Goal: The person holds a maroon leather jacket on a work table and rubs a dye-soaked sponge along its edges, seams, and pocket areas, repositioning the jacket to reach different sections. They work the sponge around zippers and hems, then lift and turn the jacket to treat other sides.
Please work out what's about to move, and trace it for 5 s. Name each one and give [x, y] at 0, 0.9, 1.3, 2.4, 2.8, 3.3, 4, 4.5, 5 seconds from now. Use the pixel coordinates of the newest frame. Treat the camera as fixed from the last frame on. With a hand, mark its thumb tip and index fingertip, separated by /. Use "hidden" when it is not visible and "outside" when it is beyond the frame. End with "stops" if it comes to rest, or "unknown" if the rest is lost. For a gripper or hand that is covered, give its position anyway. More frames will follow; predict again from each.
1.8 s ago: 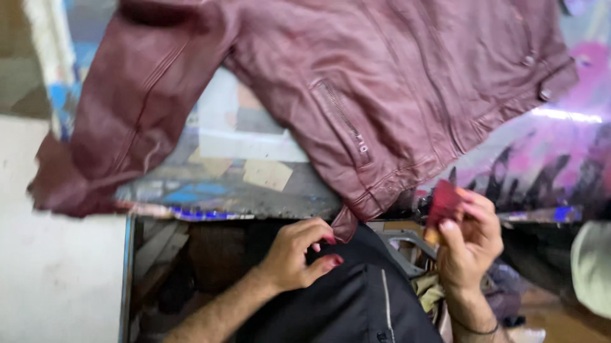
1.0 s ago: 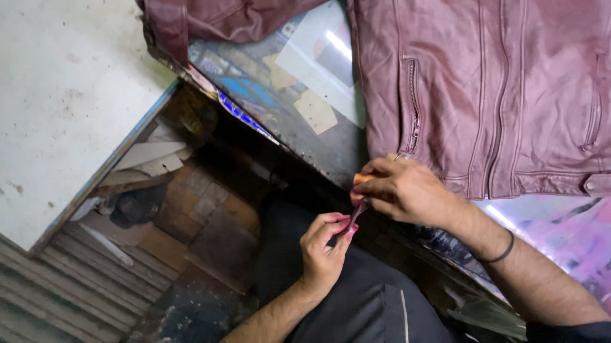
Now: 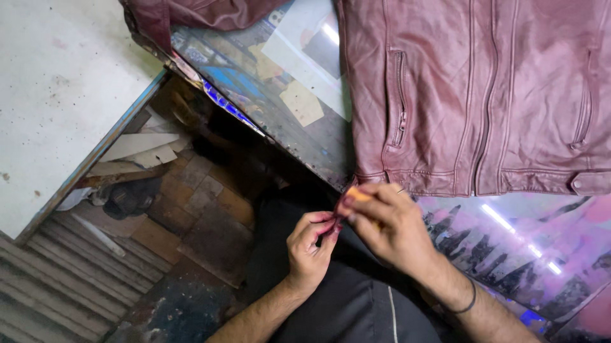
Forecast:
maroon leather jacket: [463, 62] [464, 54] [467, 32] outside outside outside outside [498, 28] [502, 44]
dye-soaked orange sponge: [353, 199] [461, 208] [550, 166] [412, 161] [410, 169] [421, 165] [538, 281] outside outside
left hand: [338, 229]/[333, 223] [330, 166]/[347, 157] [356, 150]/[379, 136] [376, 125]/[381, 120] [371, 133]/[370, 129] [366, 123]/[365, 121] [332, 165]/[381, 187] [389, 151]/[392, 148] [405, 148]/[408, 146]
right hand: [352, 224]/[346, 209] [481, 219]/[479, 197] [577, 176]/[581, 164] [394, 168]/[419, 168] [394, 161]/[407, 165] [403, 168]/[419, 169] [540, 288]/[565, 297] outside outside

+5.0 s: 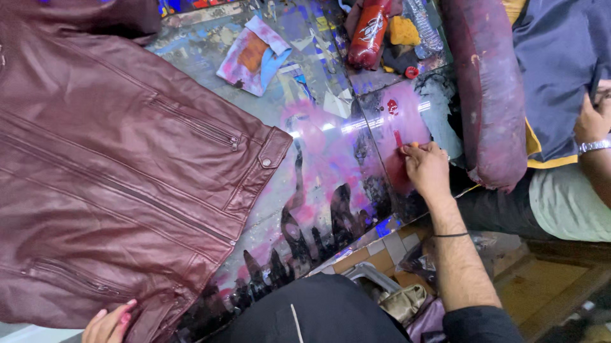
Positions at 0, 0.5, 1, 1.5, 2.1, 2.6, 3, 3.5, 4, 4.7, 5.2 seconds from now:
maroon leather jacket: [95, 176] [100, 179] [64, 175] [71, 186] [28, 212] outside outside outside outside outside outside
dye-soaked orange sponge: [409, 151] [403, 132] [397, 150] [315, 134] [302, 133] [270, 160] [231, 127] [166, 83] [167, 81] [217, 101] [220, 122]
left hand: [139, 299]/[134, 300] [147, 325]/[141, 303] [203, 280]/[198, 254] [78, 276]/[19, 290] outside [187, 330]/[188, 320] [180, 307]/[176, 282] [172, 249]/[163, 232] [176, 219]/[164, 198] [179, 214]/[172, 200] [181, 216]/[173, 201]
right hand: [406, 152]/[402, 143] [412, 140]/[409, 131] [398, 156]/[406, 137] [335, 136]/[325, 114] [312, 143]/[328, 115] [283, 177]/[295, 138] [242, 134]/[262, 99] [144, 58]/[178, 30] [173, 64]/[169, 47] [221, 116]/[206, 110] [228, 137]/[210, 127]

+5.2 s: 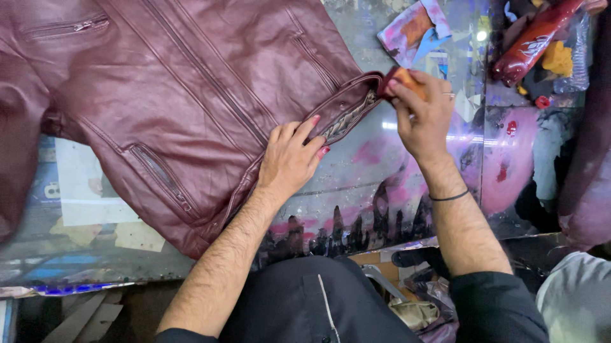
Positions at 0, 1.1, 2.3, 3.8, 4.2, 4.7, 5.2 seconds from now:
maroon leather jacket: [186, 71] [187, 87] [194, 89] [206, 95] [175, 90] [136, 86] [143, 74]
dye-soaked orange sponge: [401, 84] [386, 119] [388, 122] [354, 167] [337, 176] [298, 187] [302, 191]
left hand: [324, 154]/[322, 139] [320, 159]/[316, 149] [312, 168]/[308, 157] [265, 211]/[261, 182] [232, 219]/[243, 192] [209, 223]/[218, 208] [212, 219]/[220, 205]
right hand: [395, 101]/[392, 86] [379, 128]/[384, 112] [379, 129]/[385, 115] [345, 176]/[353, 163] [326, 183]/[336, 171] [294, 203]/[301, 191] [293, 197]/[293, 189]

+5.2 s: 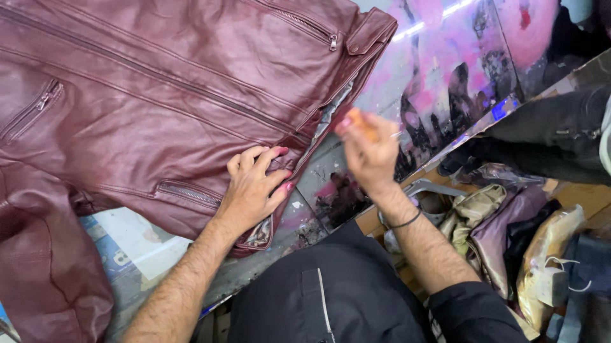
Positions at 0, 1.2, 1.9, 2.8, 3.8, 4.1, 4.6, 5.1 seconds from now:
maroon leather jacket: [158, 91] [168, 97] [169, 111] [166, 109] [205, 78] [216, 78] [220, 72] [242, 99]
dye-soaked orange sponge: [355, 122] [321, 163] [318, 181] [323, 174] outside outside outside [405, 139]
left hand: [288, 190]/[287, 175] [294, 197]/[291, 175] [291, 221]/[286, 206] [291, 219]/[288, 208] [296, 208]/[290, 195] [301, 203]/[294, 191] [309, 199]/[302, 189] [305, 203]/[300, 192]
right hand: [348, 133]/[347, 124] [320, 173]/[313, 164] [321, 195]/[307, 188] [326, 184]/[318, 181] outside outside outside [420, 145]/[419, 124]

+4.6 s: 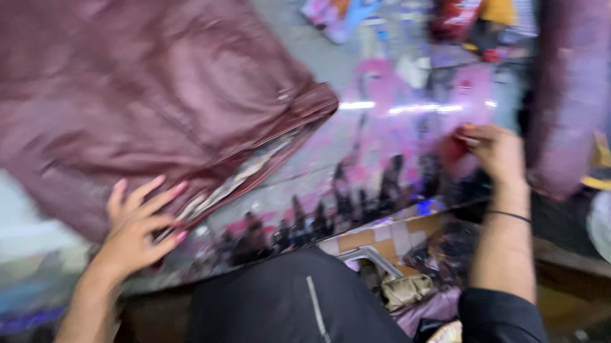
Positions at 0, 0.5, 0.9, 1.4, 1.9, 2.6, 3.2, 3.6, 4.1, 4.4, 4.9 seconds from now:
maroon leather jacket: [134, 95] [146, 125] [149, 138] [127, 136] [108, 119] [68, 126] [39, 134] [35, 126] [31, 133] [33, 133] [45, 135]
dye-soaked orange sponge: [466, 138] [293, 213] [188, 235] [250, 195] [273, 175] [197, 243] [159, 244] [159, 254] [99, 290] [93, 289] [77, 300]
left hand: [181, 239]/[179, 227] [174, 242]/[174, 229] [164, 252]/[162, 238] [159, 255]/[159, 242] [157, 250]/[158, 240] [93, 299]/[91, 276] [75, 289]/[56, 279] [71, 289]/[61, 276] [73, 291]/[64, 279] [78, 294]/[71, 280] [86, 295]/[81, 280]
right hand: [469, 133]/[464, 128] [305, 223]/[307, 204] [200, 237]/[188, 232] [244, 206]/[238, 198] [270, 189]/[272, 179] [195, 259]/[193, 250] [154, 260]/[144, 254] [152, 270]/[149, 262] [104, 298]/[85, 290] [90, 303]/[72, 290] [81, 310]/[61, 296]

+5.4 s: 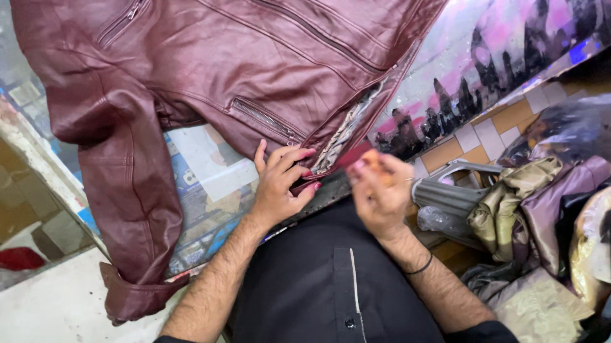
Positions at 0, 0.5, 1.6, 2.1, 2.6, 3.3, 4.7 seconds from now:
maroon leather jacket: [253, 52] [244, 31] outside outside outside outside outside
dye-soaked orange sponge: [364, 159] [394, 129] [483, 45] [276, 43] [291, 62] [299, 76] [302, 102]
left hand: [316, 187]/[306, 177] [311, 186]/[300, 177] [349, 118]/[311, 102] [374, 98]/[349, 71] [376, 101]/[357, 86] [339, 121]/[296, 96] [277, 93]/[272, 78]
right hand: [358, 173]/[357, 161] [378, 144]/[381, 132] [495, 46]/[506, 27] [300, 59]/[280, 47] [315, 62]/[292, 74] [330, 79]/[304, 92] [330, 102]/[302, 114]

